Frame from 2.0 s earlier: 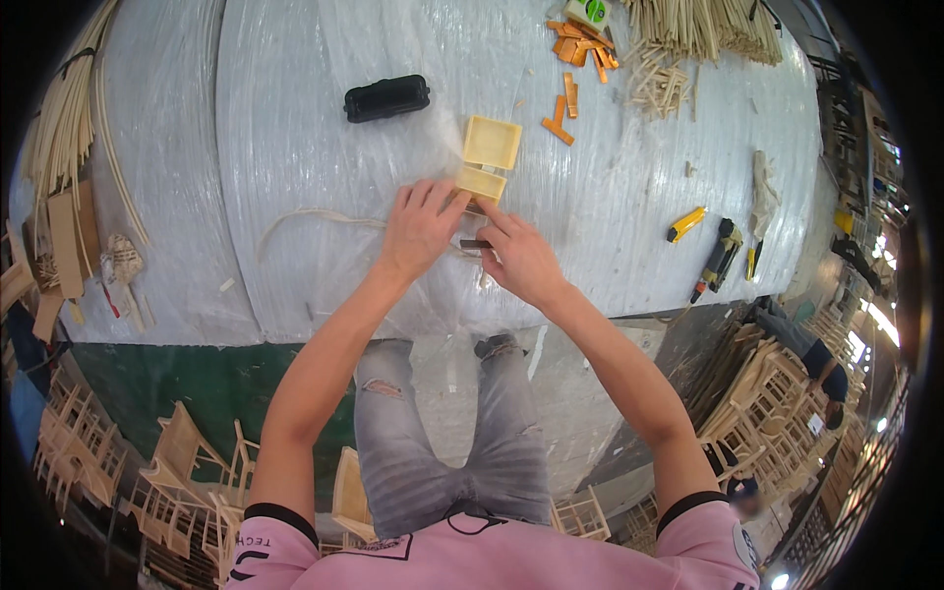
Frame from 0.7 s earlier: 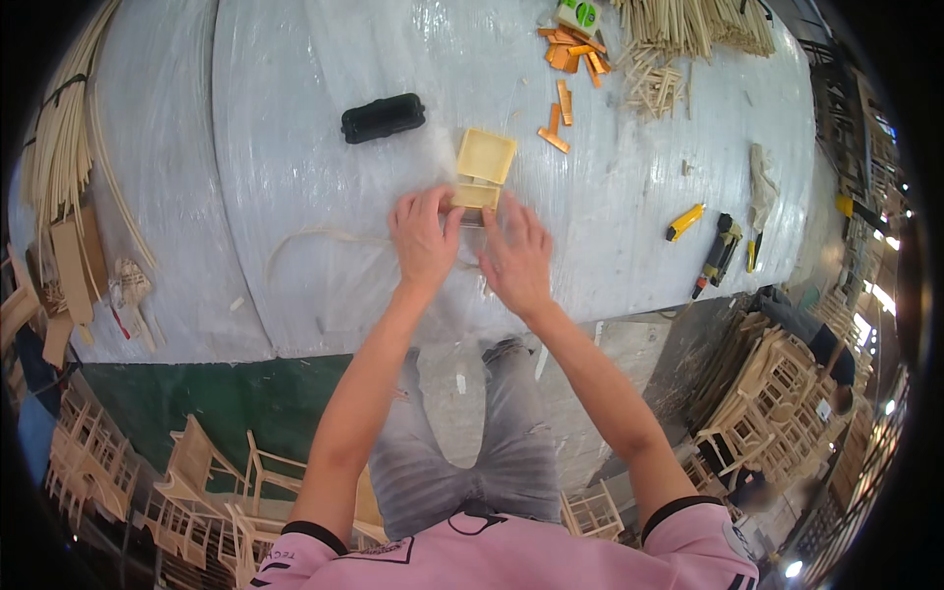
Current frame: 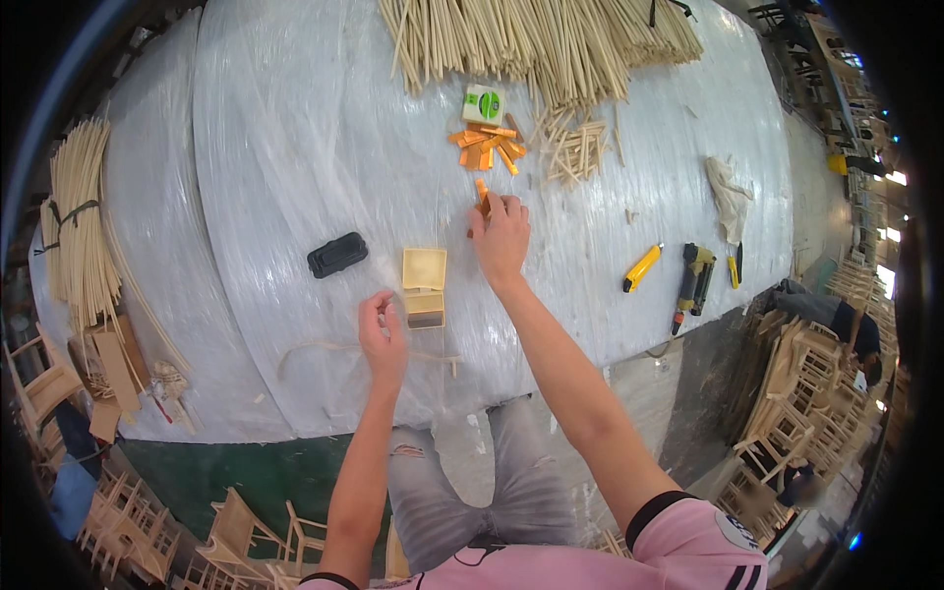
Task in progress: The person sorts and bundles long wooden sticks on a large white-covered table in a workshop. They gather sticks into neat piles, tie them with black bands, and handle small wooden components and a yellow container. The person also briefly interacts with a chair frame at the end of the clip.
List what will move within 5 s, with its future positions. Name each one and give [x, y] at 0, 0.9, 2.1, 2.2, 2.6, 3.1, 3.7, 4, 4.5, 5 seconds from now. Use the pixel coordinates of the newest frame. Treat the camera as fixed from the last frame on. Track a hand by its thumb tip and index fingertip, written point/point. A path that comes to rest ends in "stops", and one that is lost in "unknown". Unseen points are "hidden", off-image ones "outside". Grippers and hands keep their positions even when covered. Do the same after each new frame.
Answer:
stack of copper staple strips: hidden [486, 141] [473, 164] [473, 183] [479, 201] [476, 244] [476, 259] [478, 267] [479, 280] [487, 272]
left hand: [391, 307]/[390, 295] [419, 297]/[421, 287] [460, 191]/[461, 185] [463, 185]/[467, 180] [472, 210]/[475, 201] [470, 242]/[485, 228] [473, 251]/[488, 250] [481, 267]/[494, 258] [480, 272]/[490, 248] [477, 276]/[494, 244]
right hand: [477, 214]/[489, 193] [495, 145]/[499, 140] [483, 168]/[486, 162] [476, 187]/[480, 182] [476, 234]/[482, 220] [496, 217]/[497, 213] [485, 258]/[476, 237] [487, 257]/[476, 237] [492, 296]/[465, 253] [498, 292]/[474, 250]

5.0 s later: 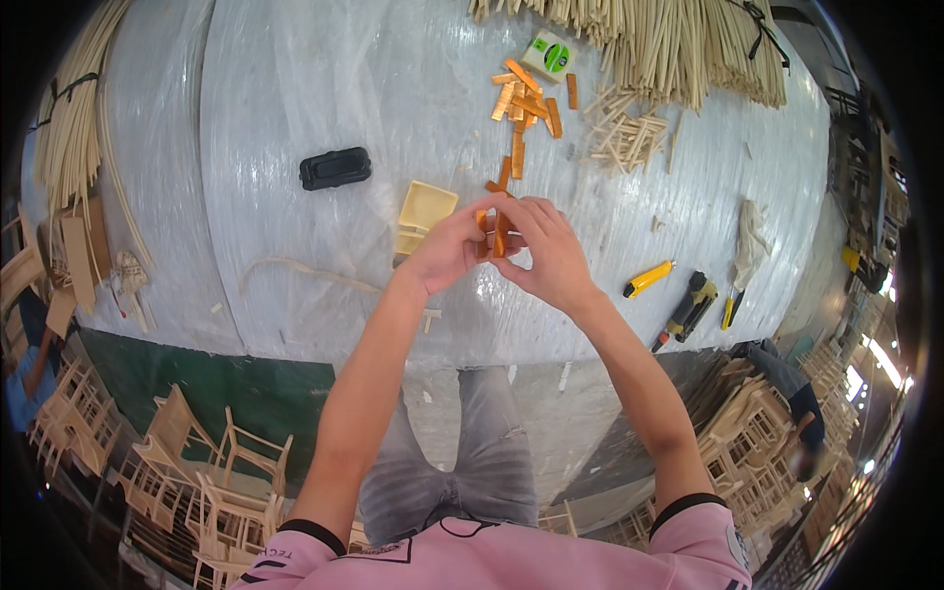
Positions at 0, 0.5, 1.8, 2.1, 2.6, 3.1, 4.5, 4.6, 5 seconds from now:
stack of copper staple strips: [497, 233] [487, 234] [447, 301] [423, 309] [425, 242] [422, 247] stops
stack of copper staple strips: hidden hidden hidden hidden hidden [524, 107] [515, 88] [515, 90] [523, 105]
left hand: [485, 234]/[513, 205] [484, 230]/[512, 211] [442, 313]/[453, 303] [423, 333]/[438, 317] [395, 241]/[385, 221] [413, 240]/[391, 229] stops
right hand: [502, 259]/[493, 207] [491, 263]/[480, 209] [459, 315]/[443, 292] [441, 329]/[427, 321] [437, 256]/[436, 250] [432, 261]/[437, 256] [504, 93]/[519, 98] [506, 94]/[518, 99] [522, 113]/[530, 110]

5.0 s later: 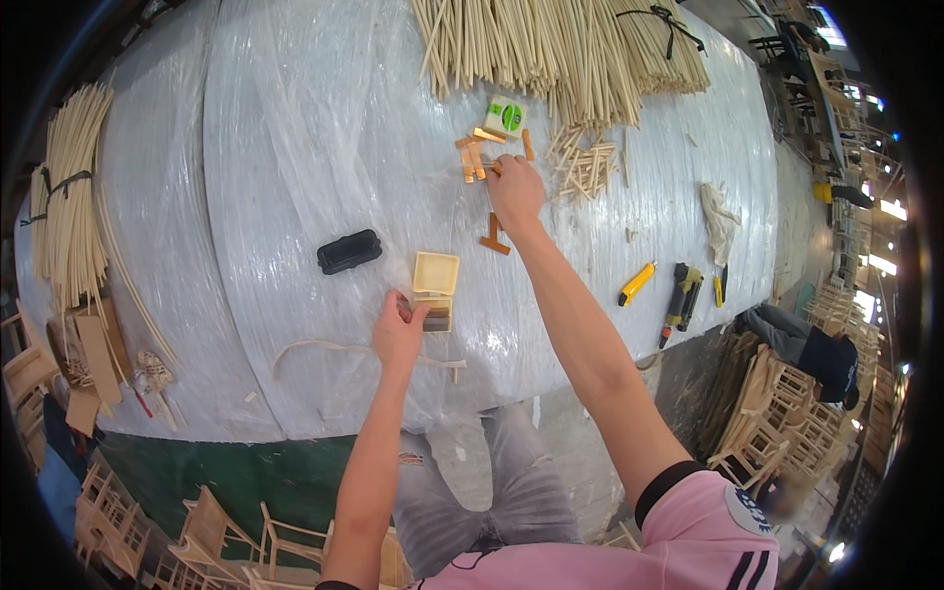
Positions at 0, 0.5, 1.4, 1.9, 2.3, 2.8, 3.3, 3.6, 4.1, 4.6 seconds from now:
stack of copper staple strips: [494, 165] [500, 172] [474, 307] [469, 338] [464, 338] [454, 338] [435, 316] [433, 310] stops
left hand: [426, 307]/[404, 303] [425, 308]/[403, 301] [470, 302]/[494, 290] [469, 333]/[486, 330] [459, 326]/[481, 317] [451, 325]/[458, 319] [418, 319]/[426, 308] [408, 341]/[397, 317] [408, 313]/[403, 297] [425, 305]/[405, 292]
right hand: [494, 172]/[500, 168] [502, 179]/[504, 172] [483, 312]/[496, 295] [482, 363]/[451, 300] [473, 360]/[444, 305] [476, 353]/[468, 321] [451, 319]/[445, 310] [455, 311]/[451, 305] stops

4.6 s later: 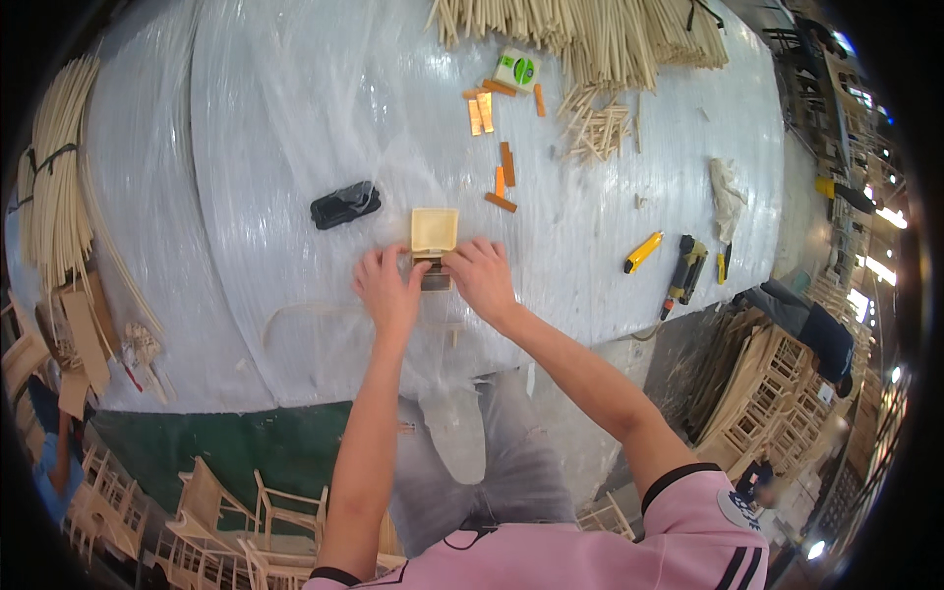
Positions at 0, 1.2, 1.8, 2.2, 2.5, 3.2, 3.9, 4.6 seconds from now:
bunch of loose copper staple strips: [503, 180] [489, 170] [487, 177] [503, 176] [495, 178] [473, 207] [445, 252] [436, 239]
left hand: [424, 263]/[403, 250] [395, 260]/[393, 244] [414, 250]/[415, 235] [440, 237]/[446, 226] [477, 189]/[474, 177] [458, 219]/[472, 226] [431, 230]/[453, 240] [416, 209]/[433, 203]
right hand: [449, 270]/[446, 261] [494, 172]/[504, 168] [487, 188]/[494, 183] [501, 187]/[505, 185] [498, 191]/[499, 176] [490, 249]/[495, 200] [478, 217]/[484, 215] [479, 113]/[497, 110]

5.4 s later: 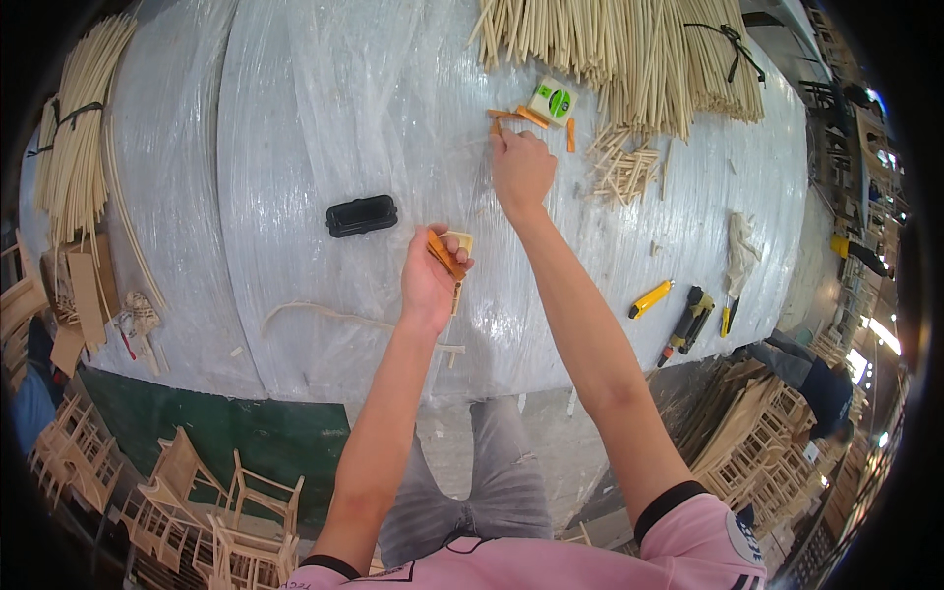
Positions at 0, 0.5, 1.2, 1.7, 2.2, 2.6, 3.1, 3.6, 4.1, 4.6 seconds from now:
bunch of loose copper staple strips: [445, 254] [452, 257] [457, 268] [460, 277] [462, 300] [454, 306] [460, 338] [463, 262] [455, 268] [448, 266]
left hand: [422, 229]/[444, 230] [436, 229]/[452, 227] [466, 257]/[470, 234] [469, 288]/[477, 248] [461, 285]/[488, 279] [461, 305]/[478, 296] [458, 323]/[475, 321] [452, 275]/[454, 261] [437, 268]/[453, 256] [443, 287]/[453, 264]
right hand: [498, 136]/[504, 141] [515, 138]/[517, 137] [474, 297]/[459, 241] [475, 304]/[461, 256] [472, 322]/[463, 269] [471, 328]/[459, 281] [465, 355]/[459, 303] [511, 304]/[526, 261] [522, 301]/[532, 265] [526, 162]/[525, 153]

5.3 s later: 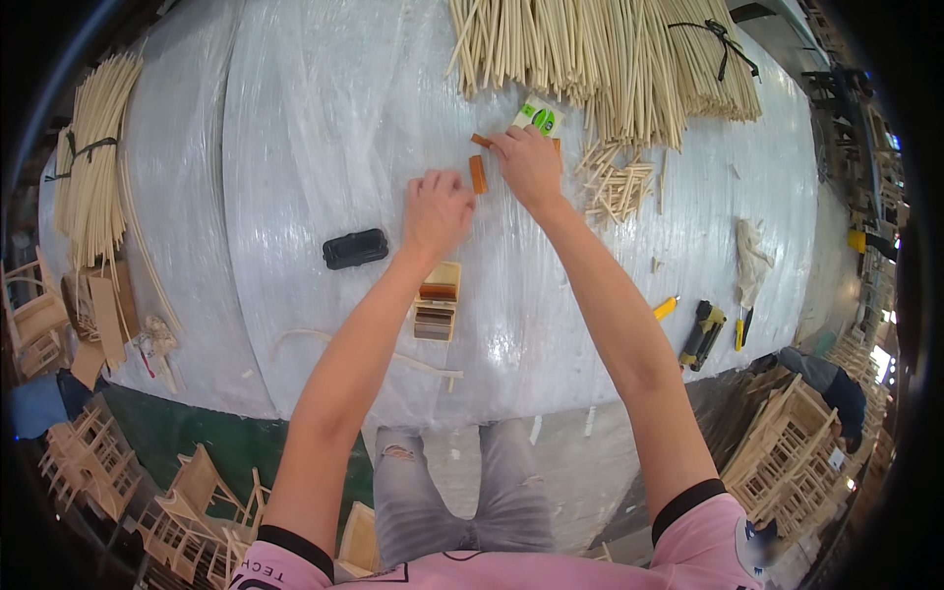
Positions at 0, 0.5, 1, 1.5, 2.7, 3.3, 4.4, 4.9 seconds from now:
yellow hinged plastic box: [437, 301] [437, 301] [437, 301] [437, 301] [453, 311] [553, 160] [92, 413] hidden
small stack of copper staple strips: [478, 174] [471, 190] [442, 285] [434, 285] hidden hidden hidden hidden
few copper staple strips: [484, 142] [502, 153] [506, 193] [435, 276] hidden hidden hidden hidden
single copper staple strip: [558, 149] [558, 149] [558, 149] [558, 149] [464, 301] hidden hidden hidden
left hand: [460, 205]/[471, 192] [462, 177]/[469, 172] [433, 281]/[434, 272] [393, 319]/[390, 296] [442, 344]/[425, 305] [487, 178]/[510, 141] [198, 368]/[194, 385] [195, 356]/[197, 375]
right hand: [498, 145]/[497, 141] [506, 158]/[511, 154] [508, 202]/[513, 199] [503, 209]/[511, 202] [484, 294]/[461, 269] [548, 188]/[557, 147] [119, 377]/[97, 358] [127, 324]/[104, 303]

